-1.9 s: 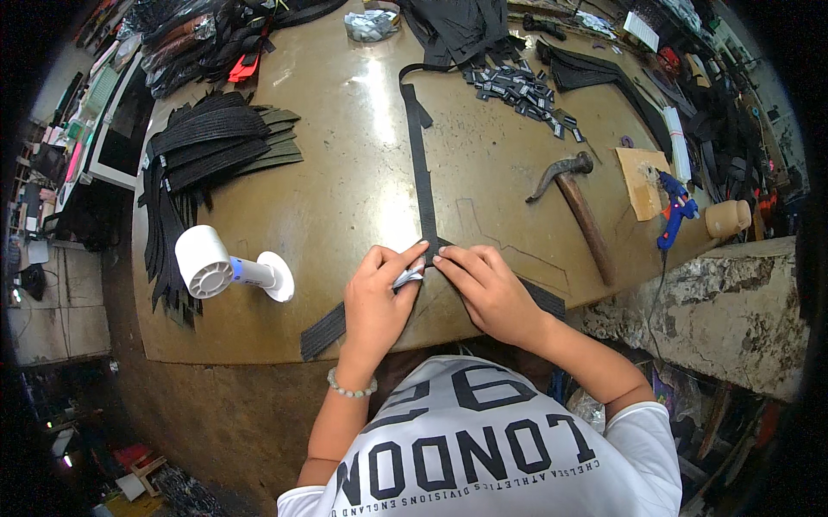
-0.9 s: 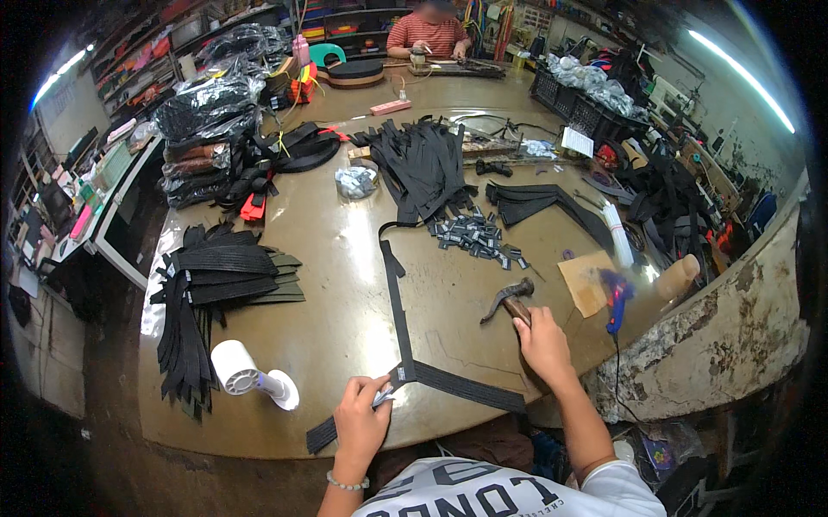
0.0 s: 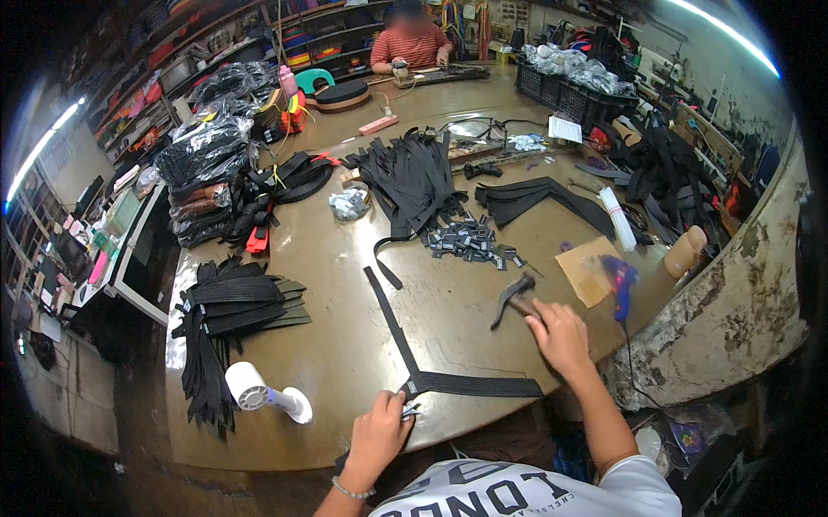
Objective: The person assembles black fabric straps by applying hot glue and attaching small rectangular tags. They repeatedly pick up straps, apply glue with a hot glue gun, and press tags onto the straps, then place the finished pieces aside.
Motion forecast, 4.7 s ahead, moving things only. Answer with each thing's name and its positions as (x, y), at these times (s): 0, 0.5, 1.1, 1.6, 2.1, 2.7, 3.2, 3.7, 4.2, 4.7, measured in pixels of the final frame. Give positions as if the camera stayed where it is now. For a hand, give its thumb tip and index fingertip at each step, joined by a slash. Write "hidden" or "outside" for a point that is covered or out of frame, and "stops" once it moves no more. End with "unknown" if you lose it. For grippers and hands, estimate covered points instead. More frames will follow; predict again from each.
Y-shaped black strap assembly: (417, 381) (406, 376) (420, 378) (415, 376) (414, 374) (417, 370) (420, 369) stops
wooden-handled claw hammer: (533, 314) (548, 301) stops
blue hot glue gun: (622, 280) (622, 280) (622, 280) (622, 280) (622, 280) (515, 289) (445, 337) (503, 326) (605, 279) (605, 279)
bunch of small white tags: (410, 410) (412, 405) (404, 390) (401, 387) (408, 387) (410, 398) (413, 395) (408, 397) (400, 400) (398, 404)
left hand: (409, 417)/(403, 400) (423, 398)/(418, 400) (411, 392)/(401, 387) (403, 389)/(399, 373) (403, 393)/(408, 368) (409, 403)/(406, 376) (413, 401)/(409, 372) (408, 392)/(402, 371) (378, 377)/(394, 351) (369, 383)/(399, 364)
right hand: (528, 321)/(531, 310) (412, 374)/(404, 369) (421, 389)/(404, 372) (425, 386)/(413, 373) (460, 448)/(451, 443) (530, 299)/(534, 274) (453, 351)/(459, 318) (527, 344)/(530, 320) (472, 377)/(467, 374) (434, 385)/(428, 382)

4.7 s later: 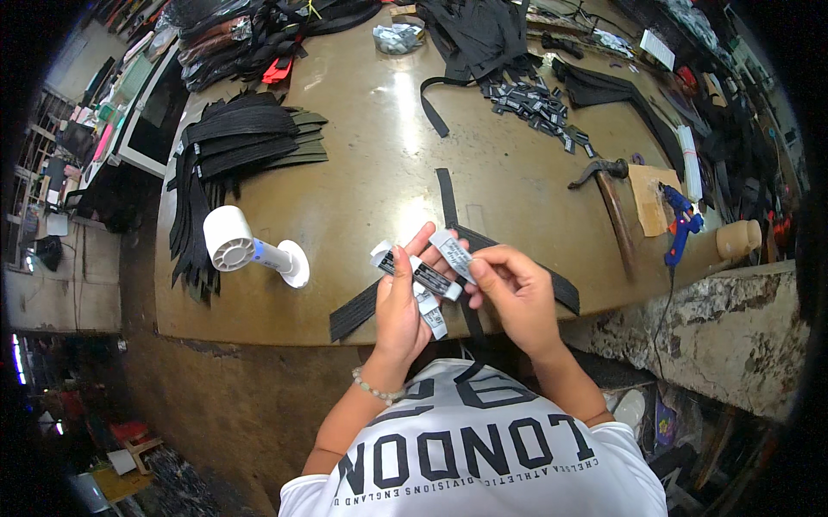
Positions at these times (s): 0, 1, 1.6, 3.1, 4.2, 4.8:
bunch of small white tags: (417, 280) (414, 289) (411, 300) (421, 233) (444, 243) (466, 247)
small white tag: (454, 255) (453, 281) (456, 282) (454, 240) hidden hidden
left hand: (388, 247)/(427, 228) (453, 291)/(459, 284) (451, 284)/(448, 279) (439, 242)/(420, 239) (448, 249)/(428, 243) (453, 265)/(458, 222)
right hand: (471, 266)/(463, 260) (465, 295)/(451, 268) (467, 290)/(457, 276) (462, 243)/(476, 249) (463, 218)/(455, 207) (522, 143)/(527, 126)

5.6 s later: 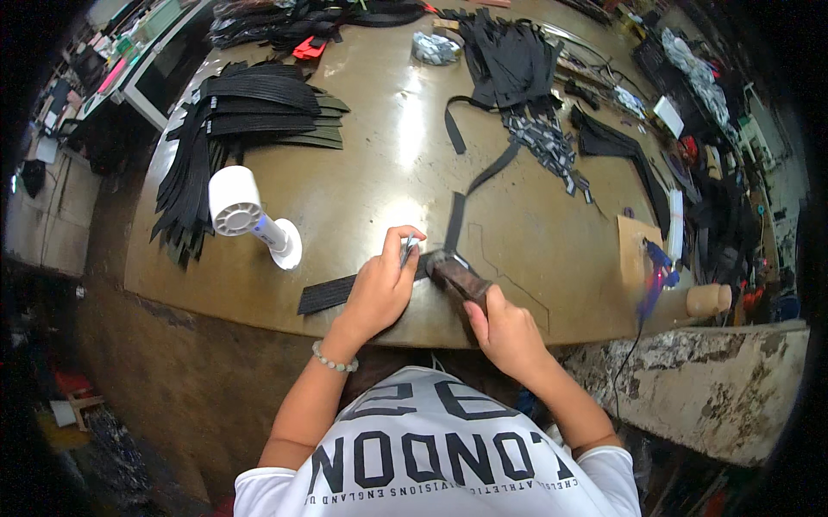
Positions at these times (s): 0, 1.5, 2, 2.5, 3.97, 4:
Y-shaped black strap assembly: (444, 257) (173, 34) hidden hidden hidden hidden
wooden-handled claw hammer: (476, 292) (592, 268) stops
blue hot glue gun: (659, 271) (659, 271) (659, 271) (659, 271) (655, 226) (637, 216)
bunch of small white tags: (409, 248) (140, 62) (85, 247) (404, 256) (418, 358) (418, 359)
narrow black fabric strap: (457, 98) (457, 98) (457, 100) (503, 191) (437, 219) (436, 220)
left hand: (416, 252)/(412, 235) (160, 56)/(152, 61) (74, 201)/(85, 162) (423, 262)/(414, 265) (422, 354)/(430, 321) (422, 355)/(430, 321)
right hand: (473, 302)/(492, 304) (588, 268)/(600, 274) (442, 142)/(452, 142) (439, 259)/(424, 265) (647, 238)/(657, 234) (627, 238)/(640, 228)

